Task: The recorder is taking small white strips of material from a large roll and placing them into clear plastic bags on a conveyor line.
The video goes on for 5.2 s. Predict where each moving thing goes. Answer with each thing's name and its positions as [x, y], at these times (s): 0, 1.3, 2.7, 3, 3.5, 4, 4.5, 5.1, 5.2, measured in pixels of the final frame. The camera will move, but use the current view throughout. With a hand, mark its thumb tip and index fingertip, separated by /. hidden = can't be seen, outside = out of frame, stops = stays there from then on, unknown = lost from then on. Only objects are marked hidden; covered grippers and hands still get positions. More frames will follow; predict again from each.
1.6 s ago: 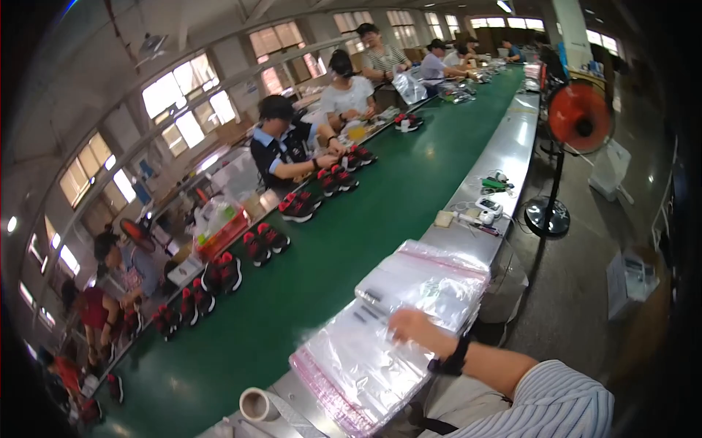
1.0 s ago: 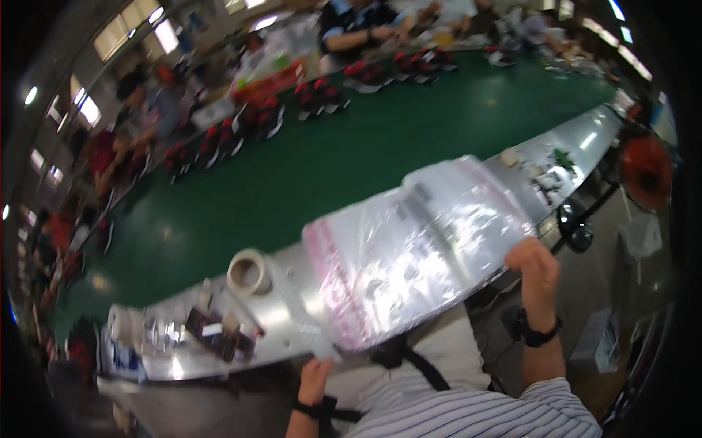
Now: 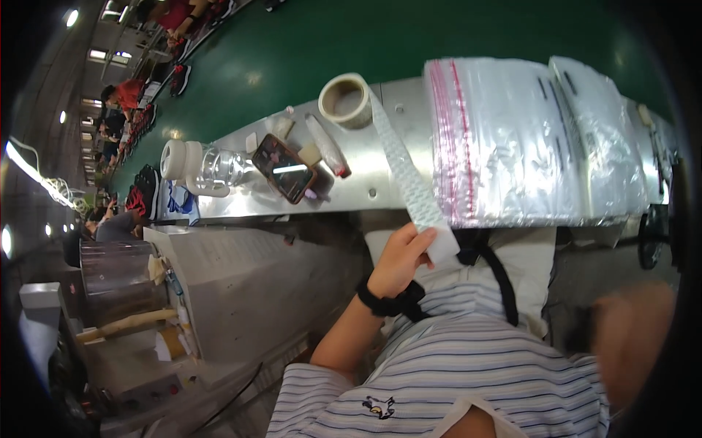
roll of white labels with trailing strip: [347, 102] [302, 124] [310, 120] [310, 120] [310, 120] [310, 120] [317, 118] [310, 119] [308, 120]
clear plastic bag: [505, 142] [505, 142] [479, 131] [492, 131] [480, 134] [568, 102] [583, 128] stops
small white label: hidden [422, 241] hidden [503, 146] [537, 135] [571, 125] hidden hidden hidden
left hand: [428, 229]/[440, 230] [419, 246]/[418, 239] [474, 127]/[488, 134] [498, 135]/[506, 136] [457, 152]/[466, 152] [374, 245]/[380, 239] [410, 237]/[414, 234] [409, 230]/[409, 220] [394, 230]/[381, 218]

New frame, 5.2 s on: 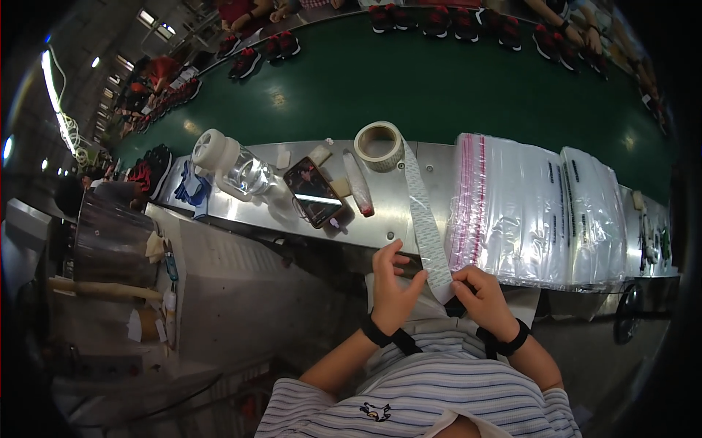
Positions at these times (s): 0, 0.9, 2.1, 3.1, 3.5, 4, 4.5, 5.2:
clear plastic bag: [509, 210] [509, 210] [508, 206] [512, 205] [578, 212] [596, 219] stops
left hand: [421, 266]/[411, 253] [446, 279]/[449, 268] [481, 284]/[478, 255] [505, 197]/[513, 219] [440, 250]/[451, 249] [424, 282]/[420, 285] [427, 286]/[424, 273] [438, 253]/[442, 246]
right hand: [453, 287]/[453, 282] [451, 281]/[451, 277] [505, 230]/[514, 227] [510, 261]/[521, 231] [570, 211]/[564, 213] [621, 274]/[624, 270] [455, 288]/[455, 284] [482, 267]/[485, 267]

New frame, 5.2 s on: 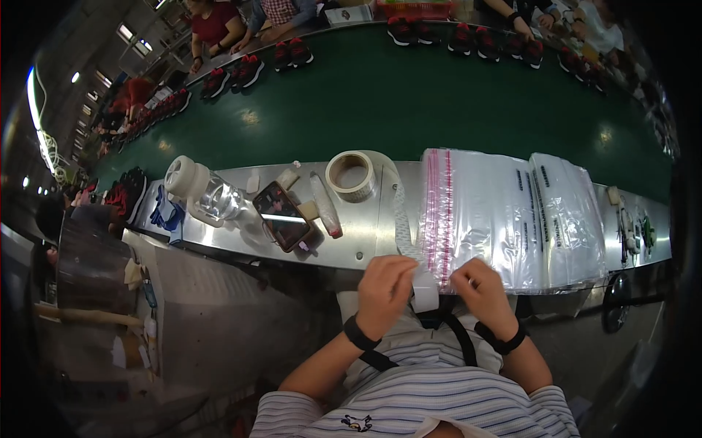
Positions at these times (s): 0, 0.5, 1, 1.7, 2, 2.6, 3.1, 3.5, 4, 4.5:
clear plastic bag: [483, 219] [482, 217] [493, 217] [487, 218] [561, 200] [570, 220] stops
small white label: [420, 269] [459, 247] [488, 229] [549, 232] [570, 233] hidden hidden hidden hidden hidden
left hand: [408, 271]/[412, 263] [464, 287]/[458, 253] [489, 209]/[498, 220] [449, 251]/[453, 243] [395, 284]/[401, 275] [397, 290]/[404, 293] [359, 196]/[367, 194] [426, 317]/[424, 302] [389, 280]/[388, 279] [461, 290]/[458, 264]
right hand: [454, 280]/[458, 280] [485, 240]/[490, 237] [520, 237]/[518, 235] [471, 245]/[474, 243] [596, 238]/[590, 240] [433, 298]/[435, 291] [456, 305]/[459, 308] [433, 307]/[435, 306] [433, 321]/[441, 319] [478, 241]/[487, 235]

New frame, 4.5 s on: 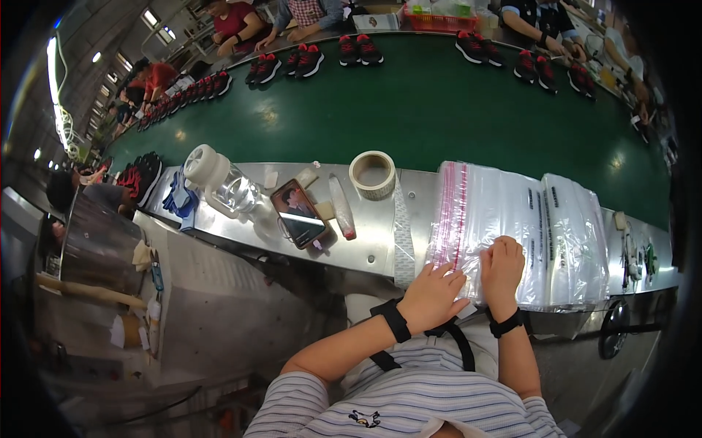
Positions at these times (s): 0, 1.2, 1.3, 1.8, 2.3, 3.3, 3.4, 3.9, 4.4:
clear plastic bag: [490, 232] [488, 236] [494, 236] [556, 220] [574, 241] stops
left hand: [464, 301]/[463, 276] [492, 241]/[492, 237] [475, 259]/[480, 246] outside [389, 306]/[387, 301] [414, 313]/[415, 306] [414, 309]/[416, 304] [413, 306]/[414, 305] [469, 302]/[470, 271]
right hand: [484, 256]/[494, 250] [494, 290]/[506, 262] [488, 291]/[494, 268] [603, 247]/[595, 247] [604, 291]/[604, 286] [423, 316]/[424, 311] [421, 314]/[423, 309] [424, 309]/[429, 306] [490, 271]/[499, 267]

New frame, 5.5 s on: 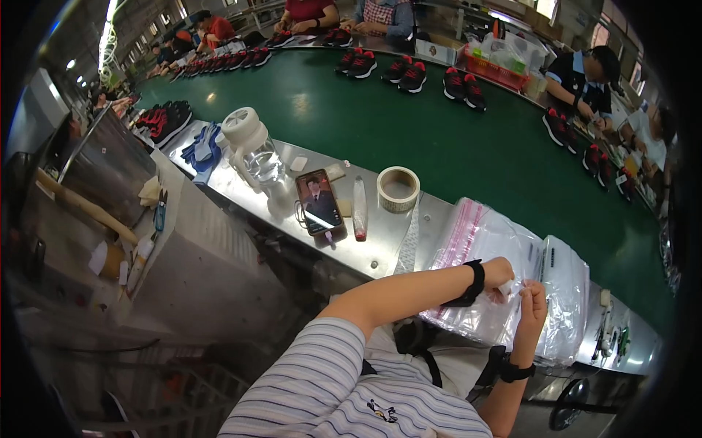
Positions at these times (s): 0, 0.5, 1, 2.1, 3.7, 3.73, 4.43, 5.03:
clear plastic bag: [494, 274] [488, 271] [528, 278] [560, 299] stops
small white label: hidden hidden hidden hidden hidden hidden [428, 298] [469, 293]
left hand: [511, 282]/[510, 288] [456, 274]/[463, 286] [382, 300]/[384, 298] [442, 335]/[460, 301] [400, 311]/[400, 296] [398, 310]/[399, 297] [422, 296]/[425, 292] [457, 321]/[452, 302]
right hand: [523, 294]/[520, 295] [472, 320]/[477, 304] [541, 293]/[534, 294] [551, 295]/[542, 293] [419, 328]/[420, 326] [417, 328]/[419, 326] [453, 316]/[455, 308] [483, 295]/[487, 293]

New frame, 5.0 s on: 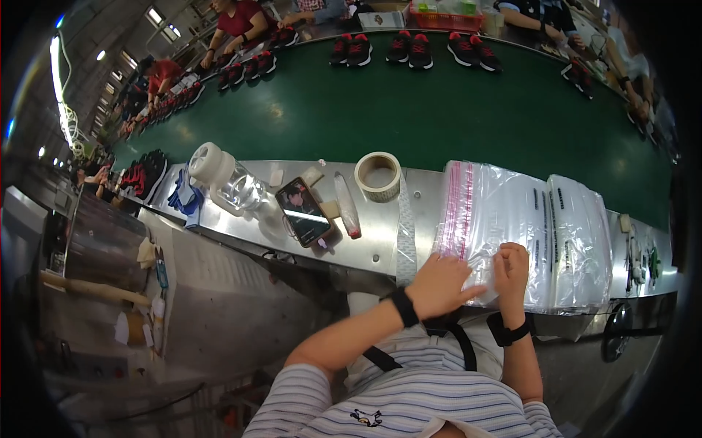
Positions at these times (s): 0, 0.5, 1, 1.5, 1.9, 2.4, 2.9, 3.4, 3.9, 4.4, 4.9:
clear plastic bag: [495, 233] [505, 230] [506, 227] [577, 229] [581, 247] stops
small white label: [481, 262] [506, 249] [544, 245] [578, 240] hidden hidden hidden hidden hidden hidden hidden
left hand: [476, 293]/[466, 274] [505, 236]/[507, 241] [473, 257]/[475, 255] [386, 292]/[390, 289] [407, 301]/[412, 304] [406, 229]/[424, 233] [388, 248]/[382, 229] [416, 325]/[418, 309] [407, 301]/[408, 300] [460, 311]/[457, 281] [461, 301]/[457, 279]
right hand: [498, 259]/[501, 255] [534, 257]/[532, 258] [490, 295]/[496, 274] [618, 255]/[613, 252] [591, 304]/[590, 299] [451, 300]/[450, 307] [452, 343]/[454, 342] [423, 317]/[423, 315] [434, 330]/[439, 327] [475, 265]/[485, 260] [488, 255]/[498, 256]

